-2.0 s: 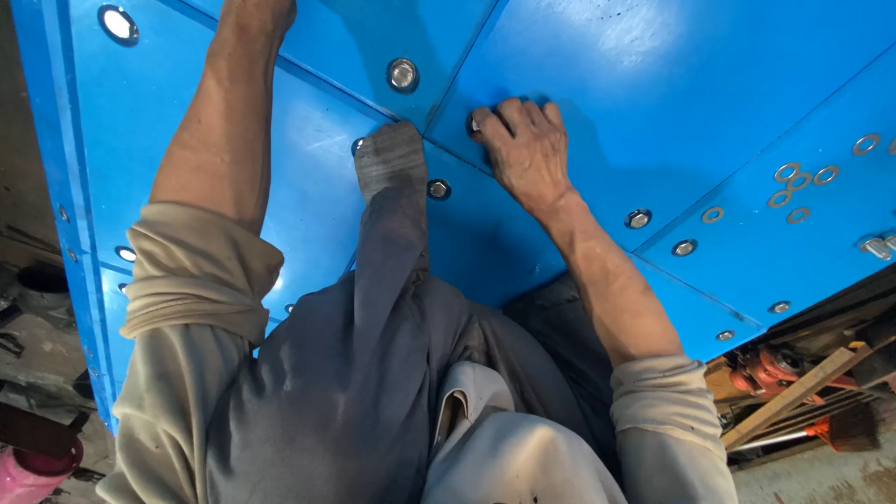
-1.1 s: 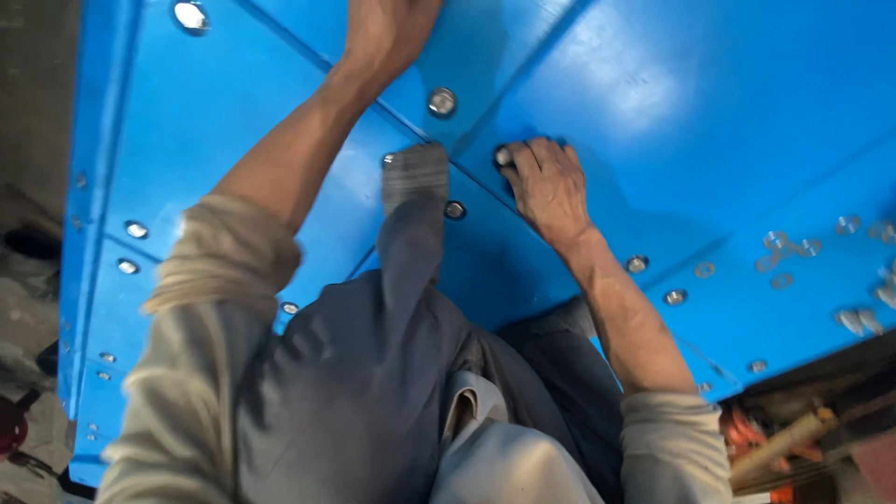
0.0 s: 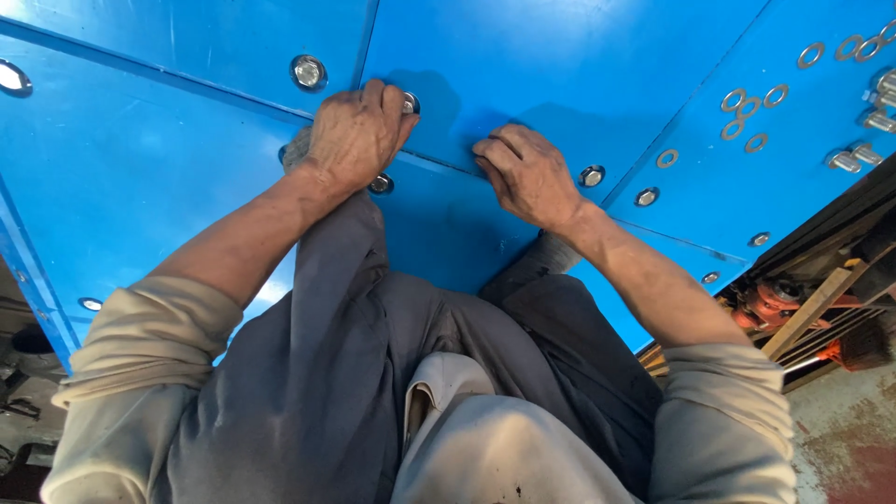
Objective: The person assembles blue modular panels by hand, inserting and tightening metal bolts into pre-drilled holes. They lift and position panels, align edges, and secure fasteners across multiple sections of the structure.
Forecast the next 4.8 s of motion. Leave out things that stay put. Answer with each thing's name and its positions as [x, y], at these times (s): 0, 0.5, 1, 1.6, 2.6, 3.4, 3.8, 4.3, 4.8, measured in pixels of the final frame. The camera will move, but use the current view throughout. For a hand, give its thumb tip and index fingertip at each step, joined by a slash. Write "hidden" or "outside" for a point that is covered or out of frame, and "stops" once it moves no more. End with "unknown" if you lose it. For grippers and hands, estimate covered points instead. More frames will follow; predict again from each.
silver hex bolt: [844, 161] [844, 161] [844, 161] [849, 163] hidden outside outside outside outside
left hand: [412, 121]/[390, 113] [404, 122]/[412, 103] [416, 121]/[404, 106] [425, 117]/[414, 101] outside outside outside outside outside
right hand: [479, 163]/[479, 149] [479, 158]/[477, 140] [738, 134]/[764, 122] [858, 153]/[848, 166] unknown

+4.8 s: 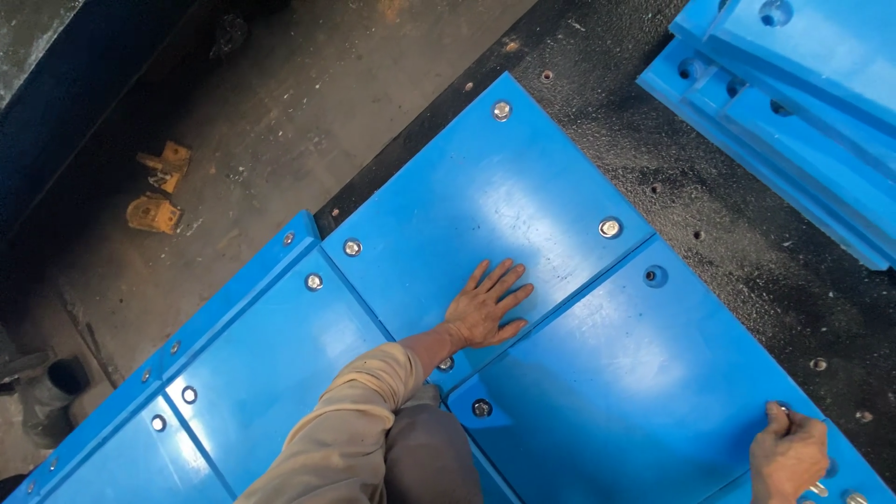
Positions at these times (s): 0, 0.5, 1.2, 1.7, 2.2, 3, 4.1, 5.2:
right hand: [772, 419]/[785, 430] [777, 417]/[789, 425] [779, 416]/[790, 417] [775, 404]/[795, 418] [776, 415]/[792, 425] [777, 415]/[792, 420] [788, 410]/[801, 427] outside

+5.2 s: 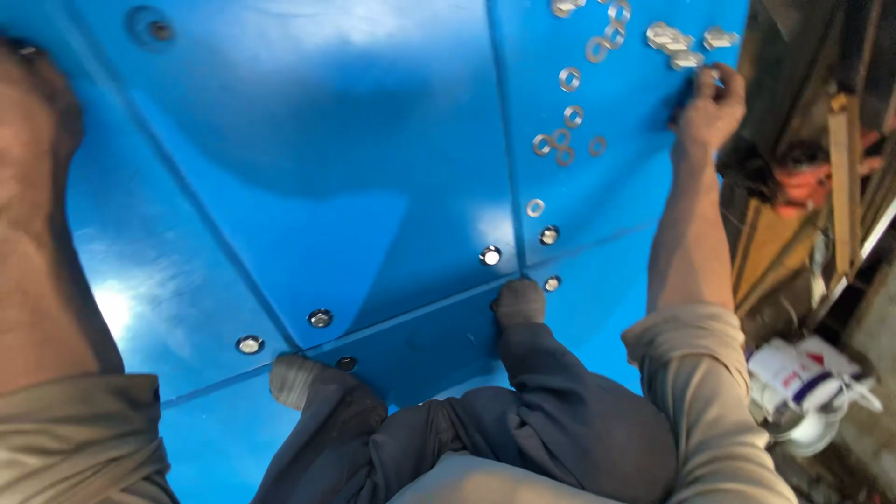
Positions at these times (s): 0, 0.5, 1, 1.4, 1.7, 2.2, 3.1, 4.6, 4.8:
silver hex bolt: [715, 87] [536, 95] [65, 38] [42, 45] [62, 32] [73, 45] [78, 22] [124, 24] [108, 21]
right hand: [706, 71]/[712, 64] [538, 104]/[547, 73] [124, 49]/[89, 27] [97, 45]/[48, 30] [100, 40]/[79, 20] [108, 51]/[79, 32] [110, 37]/[70, 18] [110, 35]/[100, 9] [98, 39]/[90, 12]

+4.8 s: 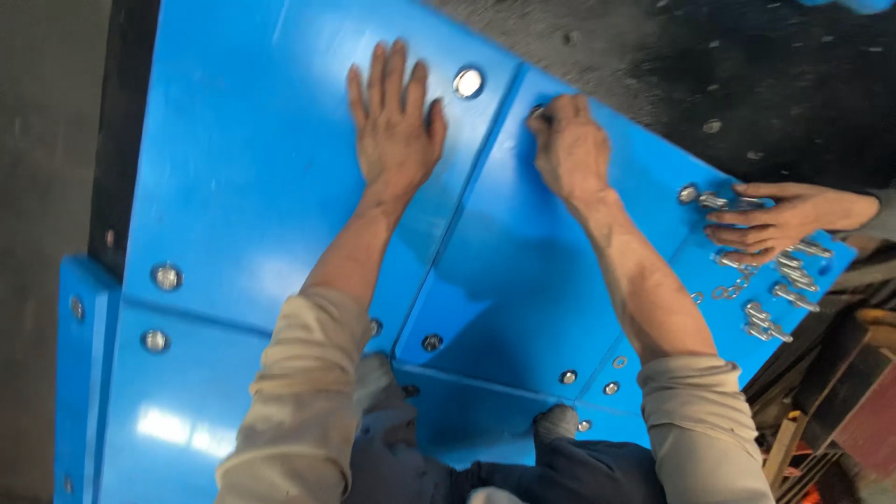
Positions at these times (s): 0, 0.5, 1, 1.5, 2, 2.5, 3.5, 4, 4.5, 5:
left hand: [437, 104]/[422, 65] [437, 103]/[422, 67] [430, 117]/[424, 83] [412, 209]/[414, 185] [316, 242]/[306, 207] outside outside outside outside outside
right hand: [540, 124]/[555, 113] [544, 136]/[555, 126] [482, 380]/[487, 352] [379, 308]/[369, 249] [538, 36]/outside outside outside outside outside outside

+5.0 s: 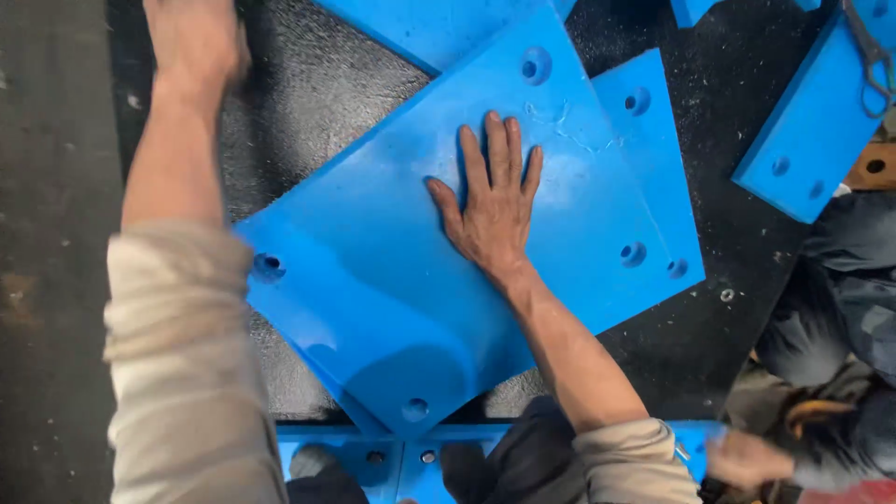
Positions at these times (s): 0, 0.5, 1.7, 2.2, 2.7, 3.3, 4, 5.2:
large blue tapered panel: [455, 231] [435, 221] [411, 259] [572, 460] [572, 460] [434, 272] [484, 271] [545, 173]
stack of blue panels: [655, 182] [655, 182] [655, 182] [655, 182] [655, 182] [655, 182] [647, 324] [583, 302]
scuffed blue panel: [427, 25] [344, 39] [132, 380] [271, 333] [196, 462] hidden hidden hidden
left hand: [234, 45]/[220, 7] [259, 93]/[196, 19] [167, 475]/[147, 472] [301, 445]/[294, 441] [295, 445]/[266, 448] [318, 492]/[259, 465] [393, 413]/[376, 377] [285, 168]/[277, 161]
right hand: [434, 183]/[468, 129] [434, 176]/[468, 121] [551, 154]/[570, 121] unknown

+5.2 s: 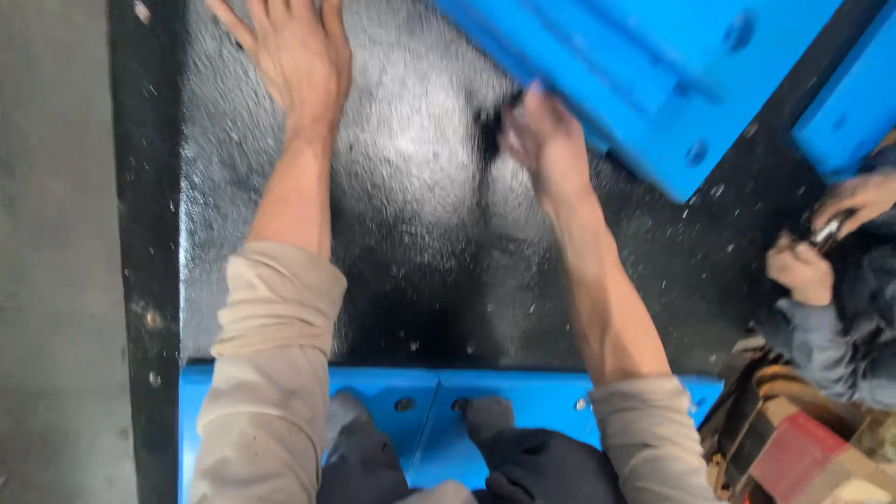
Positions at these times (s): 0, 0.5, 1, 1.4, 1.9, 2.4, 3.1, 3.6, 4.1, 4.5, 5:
large blue tapered panel: [679, 31] [692, 45] [587, 124] [449, 227] [392, 243] [395, 280] [356, 279] [358, 261] [348, 248] [308, 291] [308, 291]
blue rectangular panel: [609, 70] [609, 70] [609, 70] [609, 70] [609, 70] hidden hidden hidden hidden [500, 211] [448, 230]
right hand: [535, 92]/[546, 87] [640, 74]/[709, 9] [626, 177]/[682, 131] [553, 251]/[602, 208] [492, 229]/[527, 171] [496, 247]/[511, 193] [465, 260]/[512, 211] [491, 251]/[499, 216] unknown

